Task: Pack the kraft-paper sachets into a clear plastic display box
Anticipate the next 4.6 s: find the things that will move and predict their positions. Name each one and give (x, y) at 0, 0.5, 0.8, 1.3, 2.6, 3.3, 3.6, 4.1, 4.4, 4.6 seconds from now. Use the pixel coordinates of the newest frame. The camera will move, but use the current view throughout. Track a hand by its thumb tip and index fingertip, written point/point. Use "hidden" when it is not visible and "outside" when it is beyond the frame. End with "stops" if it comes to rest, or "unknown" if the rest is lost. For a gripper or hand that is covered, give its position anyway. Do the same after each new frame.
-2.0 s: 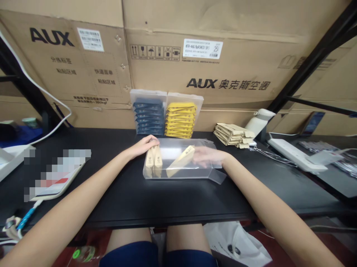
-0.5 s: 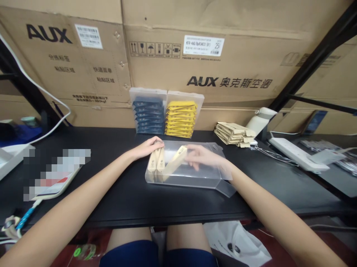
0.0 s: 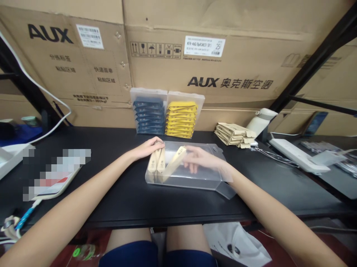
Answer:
kraft-paper sachet: (173, 163) (173, 164) (173, 164) (173, 164) (170, 162) (168, 161) stops
right hand: (182, 159)/(178, 153) (183, 160)/(176, 152) (183, 160)/(176, 152) (182, 160)/(175, 151) (183, 161)/(174, 149) (184, 161)/(173, 151) (184, 158)/(172, 150) (182, 164)/(171, 154) (178, 163)/(167, 155) (177, 163)/(167, 154)

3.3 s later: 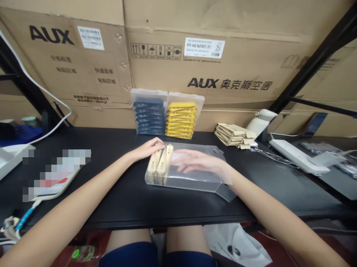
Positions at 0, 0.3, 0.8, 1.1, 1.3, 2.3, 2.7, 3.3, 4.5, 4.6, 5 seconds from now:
clear plastic display box: (186, 168) (186, 167) (186, 168) (185, 168) (185, 168) (176, 154) (172, 152) stops
kraft-paper sachet: (168, 162) (166, 160) (166, 160) (166, 160) (166, 160) (155, 150) stops
kraft-paper sachet: hidden hidden hidden hidden hidden hidden hidden (237, 130) (202, 137) stops
left hand: (166, 145)/(164, 146) (166, 145)/(164, 146) (166, 145)/(165, 146) (167, 145)/(165, 146) (167, 146)/(166, 145) (155, 139)/(154, 138) (151, 138)/(151, 135) stops
right hand: (184, 162)/(173, 151) (184, 159)/(173, 150) (182, 165)/(171, 155) (178, 164)/(167, 155) (177, 164)/(167, 154) (194, 143)/(193, 141) (206, 137)/(205, 136) (228, 134)/(231, 130) (214, 135)/(213, 135) (210, 135)/(210, 135) (208, 135)/(207, 136)

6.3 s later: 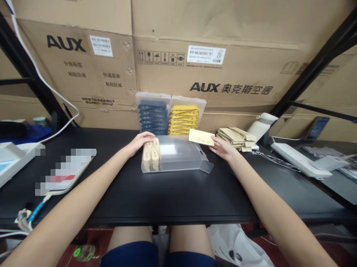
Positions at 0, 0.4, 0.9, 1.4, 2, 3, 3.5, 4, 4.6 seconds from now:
kraft-paper sachet: (201, 137) (201, 138) (202, 142) (210, 138) (211, 141) (208, 146) (211, 147) stops

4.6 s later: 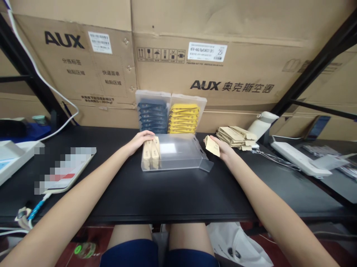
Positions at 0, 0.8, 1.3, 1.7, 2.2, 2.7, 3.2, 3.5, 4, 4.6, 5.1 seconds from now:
clear plastic display box: (173, 153) (172, 150) (172, 150) (180, 155) (183, 160) (183, 162) (181, 164) (182, 165) (178, 162) (172, 157) (172, 157)
kraft-paper sachet: (213, 146) (203, 146) (192, 142) (182, 143) (179, 155) (167, 158) (165, 161) (166, 162) (160, 158) stops
left hand: (155, 137)/(155, 136) (153, 137)/(152, 135) (153, 137)/(153, 135) (159, 140)/(159, 137) (162, 143)/(162, 141) (164, 144)/(163, 142) (167, 145)/(164, 143) (170, 148)/(165, 144) (165, 146)/(161, 143) (160, 143)/(156, 141) (160, 143)/(156, 141)
right hand: (209, 137)/(208, 137) (207, 137)/(209, 141) (203, 145)/(200, 138) (194, 148)/(192, 140) (191, 165)/(181, 151) (182, 170)/(170, 159) (179, 172)/(168, 154) (179, 174)/(167, 154) (193, 154)/(185, 147) (230, 136)/(234, 133) (230, 140)/(228, 139)

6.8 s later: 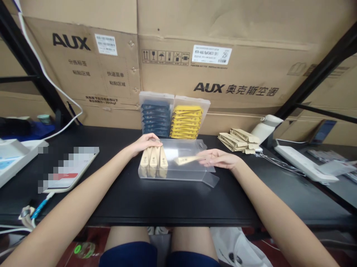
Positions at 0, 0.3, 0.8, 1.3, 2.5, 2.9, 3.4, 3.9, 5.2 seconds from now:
clear plastic display box: (175, 159) (175, 159) (175, 159) (175, 160) (179, 162) (182, 163) (182, 165) (181, 163) (170, 156)
kraft-paper sachet: (189, 159) (187, 155) (184, 152) (181, 146) (175, 158) (173, 158) (171, 160) (170, 159) (162, 154)
left hand: (162, 145)/(159, 142) (163, 145)/(159, 142) (163, 144)/(159, 142) (163, 144)/(159, 142) (167, 145)/(163, 143) (169, 146)/(165, 143) (176, 150)/(171, 145) (174, 149)/(169, 145) (163, 143)/(160, 140)
right hand: (208, 161)/(197, 154) (198, 152)/(197, 156) (194, 150)/(192, 150) (196, 150)/(190, 148) (180, 177)/(181, 170) (181, 180)/(172, 168) (181, 181)/(170, 167) (179, 175)/(170, 164) (225, 143)/(229, 138)

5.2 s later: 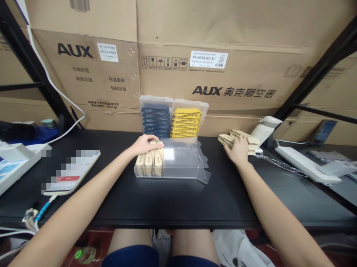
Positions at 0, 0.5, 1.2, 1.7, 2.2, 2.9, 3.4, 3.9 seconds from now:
kraft-paper sachet: (230, 139) (229, 140) (229, 134) (220, 137) (216, 139) (214, 137) (217, 135) (216, 132)
right hand: (225, 144)/(228, 140) (230, 147)/(228, 144) (229, 142)/(230, 137) (231, 135)/(227, 135) (223, 137)/(224, 137) (216, 142)/(221, 139) (218, 137)/(221, 137) (220, 136)/(222, 135)

